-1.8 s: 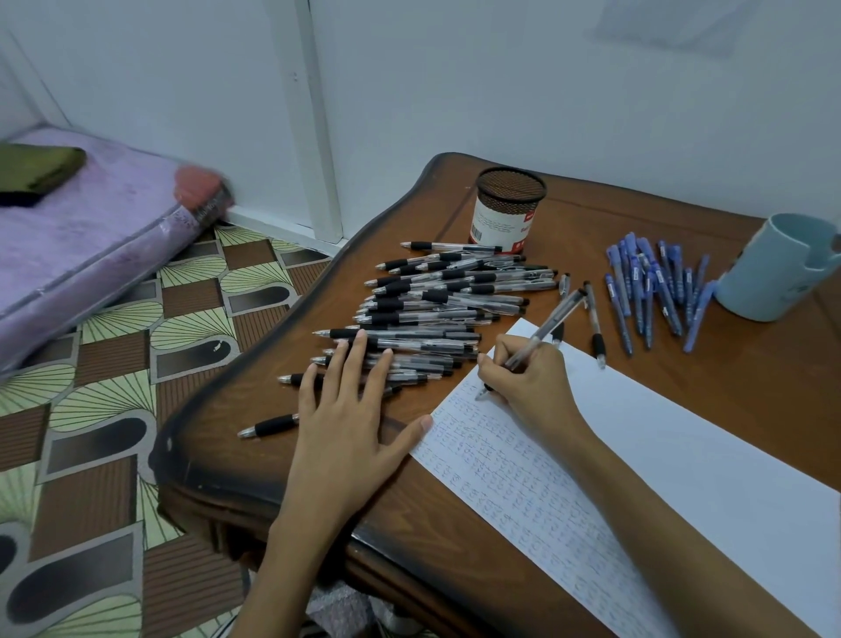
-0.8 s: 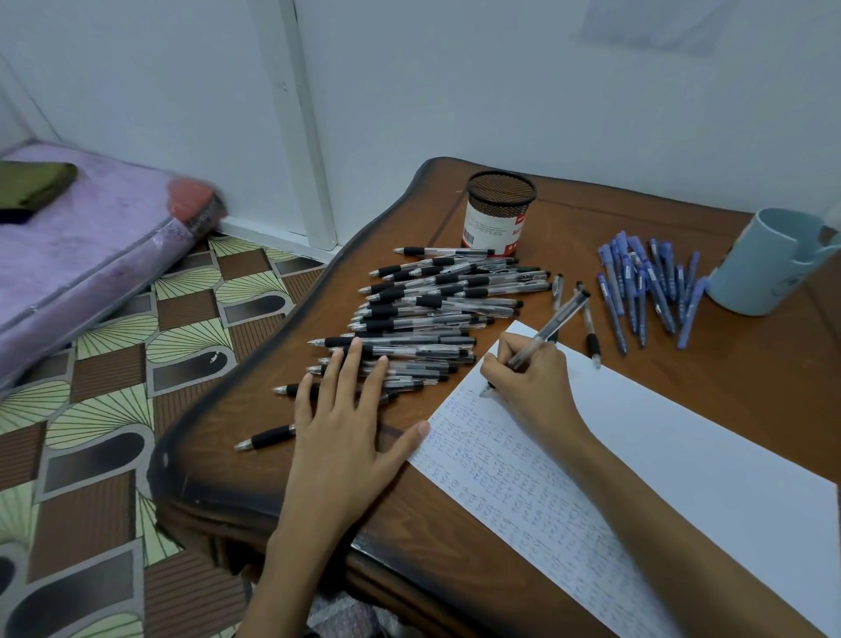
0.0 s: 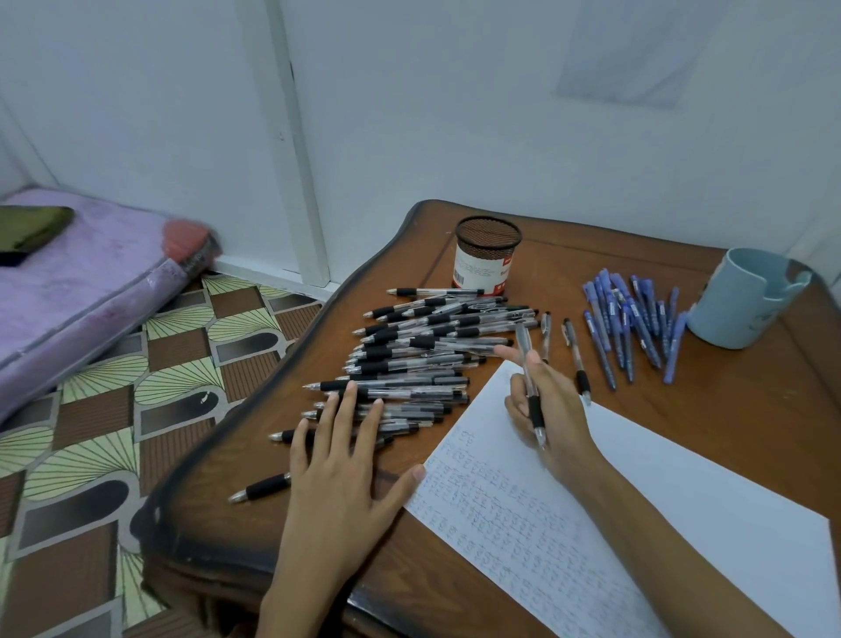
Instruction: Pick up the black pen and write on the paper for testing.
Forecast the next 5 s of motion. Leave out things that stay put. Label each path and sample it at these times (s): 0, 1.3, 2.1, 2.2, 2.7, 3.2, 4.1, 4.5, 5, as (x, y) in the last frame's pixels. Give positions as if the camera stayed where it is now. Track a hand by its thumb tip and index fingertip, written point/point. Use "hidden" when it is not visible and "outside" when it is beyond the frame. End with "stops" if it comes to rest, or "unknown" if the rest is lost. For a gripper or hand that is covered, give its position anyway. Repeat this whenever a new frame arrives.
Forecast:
clear pen with black grip: (531, 385) hidden (560, 334) stops
clear pen with black grip: hidden hidden (569, 384) (571, 390) (573, 420) (574, 416) (528, 386) (541, 399) (529, 395)
left hand: (418, 455)/(375, 423) (414, 451)/(372, 424) (417, 451)/(375, 421) (416, 451)/(374, 422) (418, 449)/(376, 421) (424, 458)/(382, 391) stops
right hand: (525, 349)/(494, 343) (484, 371)/(490, 328) (569, 333)/(564, 329) (575, 331)/(571, 326) (594, 336)/(570, 344) (597, 343)/(583, 365) (496, 365)/(516, 384) (477, 378)/(480, 393) (468, 394)/(501, 425)

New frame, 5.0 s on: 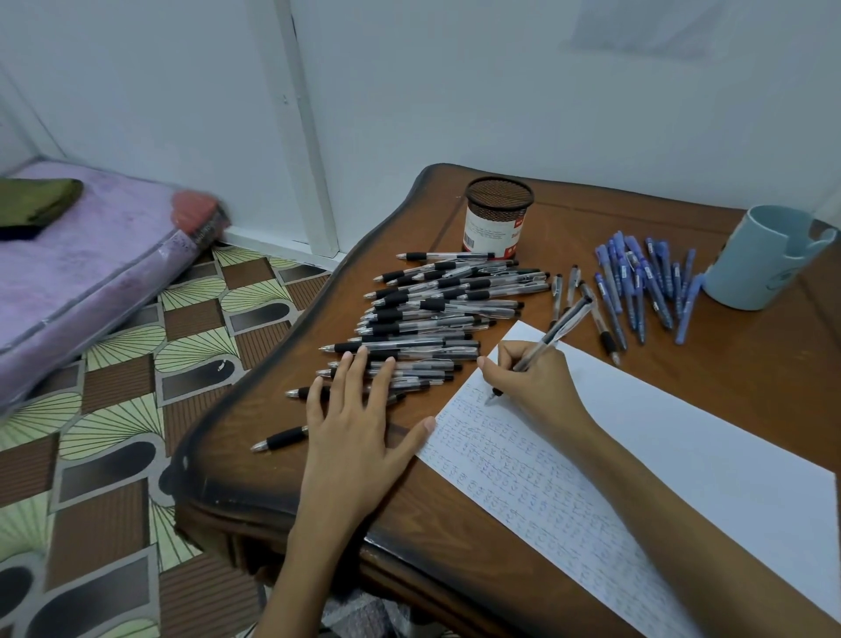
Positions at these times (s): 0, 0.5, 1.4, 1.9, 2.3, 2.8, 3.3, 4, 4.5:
clear pen with black grip: (539, 350) (541, 348) (544, 347) (533, 349) (539, 353) (598, 310) (593, 332) stops
clear pen with black grip: hidden hidden hidden hidden hidden hidden (425, 342) (548, 377) (584, 368)
left hand: (433, 416)/(391, 347) (434, 415)/(391, 348) (433, 406)/(393, 376) (434, 404)/(392, 371) (432, 404)/(392, 378) (435, 419)/(391, 339) (431, 419)/(389, 345) (436, 421)/(378, 345) (436, 424)/(378, 344)
right hand: (478, 354)/(511, 382) (487, 351)/(511, 378) (489, 350)/(510, 380) (517, 326)/(511, 310) (532, 328)/(510, 340) (592, 326)/(609, 292) (417, 346)/(420, 324) (612, 321)/(570, 335) (656, 325)/(653, 343)

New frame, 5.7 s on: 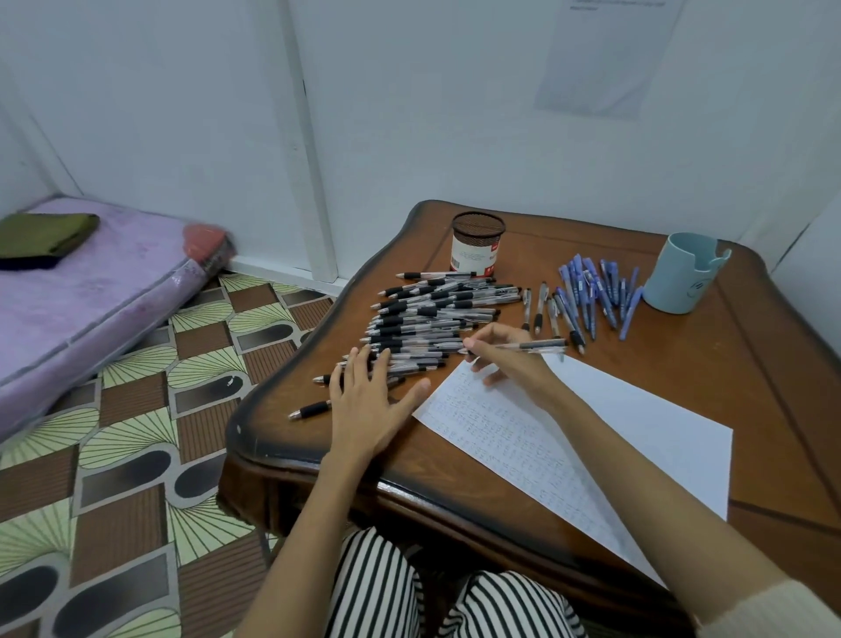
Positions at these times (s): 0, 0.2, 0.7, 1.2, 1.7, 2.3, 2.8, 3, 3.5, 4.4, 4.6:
clear pen with black grip: (515, 346) (493, 322) (505, 333) (498, 332) (500, 330) (503, 328) (506, 323) (504, 317) (509, 331) (526, 304) (526, 302)
left hand: (426, 376)/(387, 344) (427, 334)/(414, 312) (458, 357)/(442, 314) (455, 348)/(442, 310) (456, 350)/(442, 312) (446, 337)/(440, 307) (437, 320)/(447, 307) (446, 323)/(455, 309) (449, 330)/(455, 314) stops
right hand: (463, 340)/(466, 347) (454, 339)/(476, 366) (474, 345)/(485, 372) (466, 348)/(483, 372) (473, 346)/(484, 370) (473, 344)/(485, 368) (478, 332)/(484, 340) (497, 313)/(492, 345) (536, 306)/(507, 302) (528, 308)/(535, 286) (474, 329)/(473, 312)

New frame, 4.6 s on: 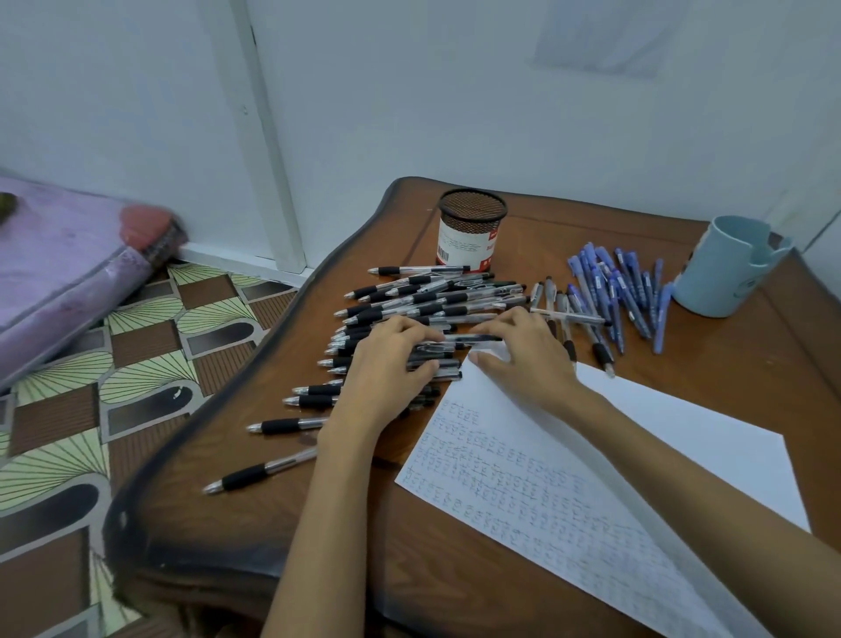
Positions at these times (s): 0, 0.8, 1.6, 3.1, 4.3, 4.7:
clear pen with black grip: (449, 338) (590, 339) (543, 351) (544, 377) (533, 371) (566, 355)
left hand: (438, 355)/(446, 327) (436, 347)/(434, 307) (462, 389)/(442, 317) stops
right hand: (471, 344)/(468, 319) (616, 260)/(615, 291) (537, 332)/(513, 345) (480, 383)/(511, 414) (517, 344)/(500, 329) (553, 325)/(539, 330)

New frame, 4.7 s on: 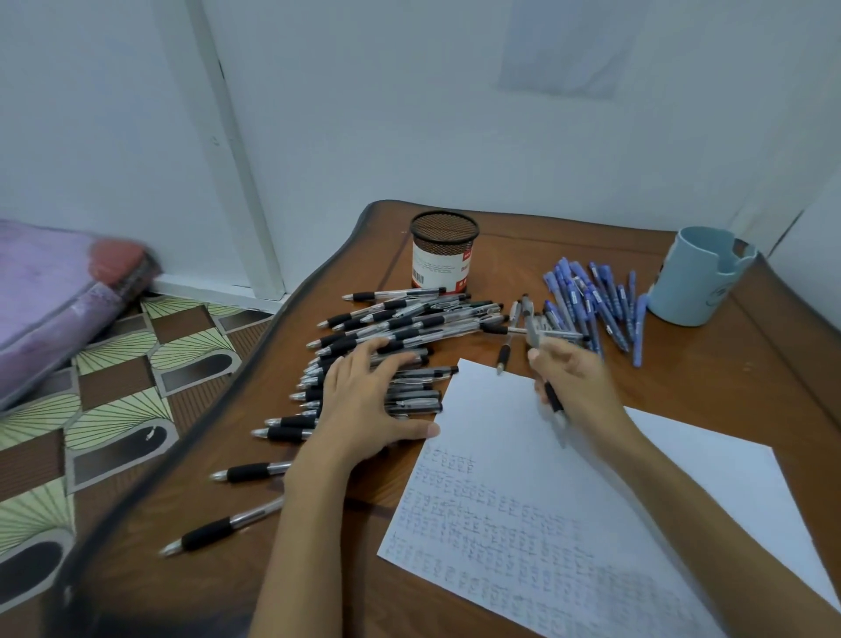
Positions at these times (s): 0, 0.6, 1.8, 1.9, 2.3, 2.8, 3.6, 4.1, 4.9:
clear pen with black grip: (545, 375) (534, 319) hidden hidden hidden hidden hidden hidden hidden
clear pen with black grip: hidden hidden (435, 341) (448, 328) (583, 376) (596, 423) (526, 440) (499, 410) (505, 404)
left hand: (441, 418)/(420, 344) (441, 418)/(422, 341) (437, 418)/(404, 335) (434, 417)/(395, 331) (434, 408)/(407, 339) (461, 450)/(458, 405) (419, 489)/(429, 445) (419, 482)/(432, 434) (419, 480)/(432, 432)
right hand: (530, 344)/(517, 351) (528, 320)/(545, 310) (462, 338)/(461, 330) (478, 316)/(477, 310) (615, 292)/(594, 324) (626, 335)/(613, 369) (438, 425)/(463, 457) (458, 435)/(491, 469) (469, 433)/(493, 462)

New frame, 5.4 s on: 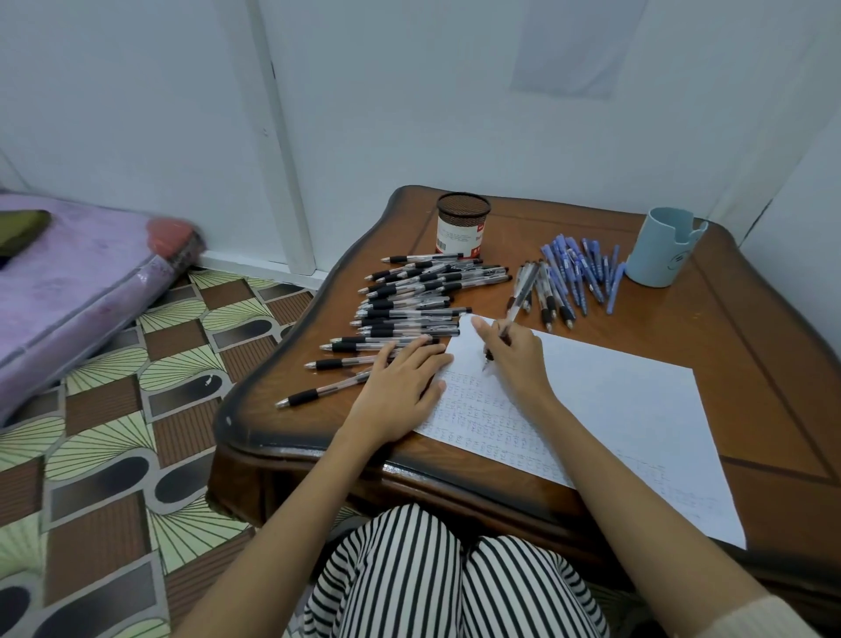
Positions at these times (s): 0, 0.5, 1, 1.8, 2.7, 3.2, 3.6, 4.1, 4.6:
clear pen with black grip: (510, 317) (528, 313) (539, 314) hidden hidden hidden hidden hidden hidden
clear pen with black grip: hidden hidden hidden (429, 314) (562, 360) (535, 336) (519, 349) (494, 339) (498, 339)
right hand: (475, 315)/(489, 353) (528, 287)/(506, 293) (536, 292)/(513, 306) (439, 315)/(443, 306) (599, 311)/(592, 331) (565, 306)/(513, 328) (484, 337)/(475, 340) (458, 341)/(483, 364) (466, 346)/(488, 363)

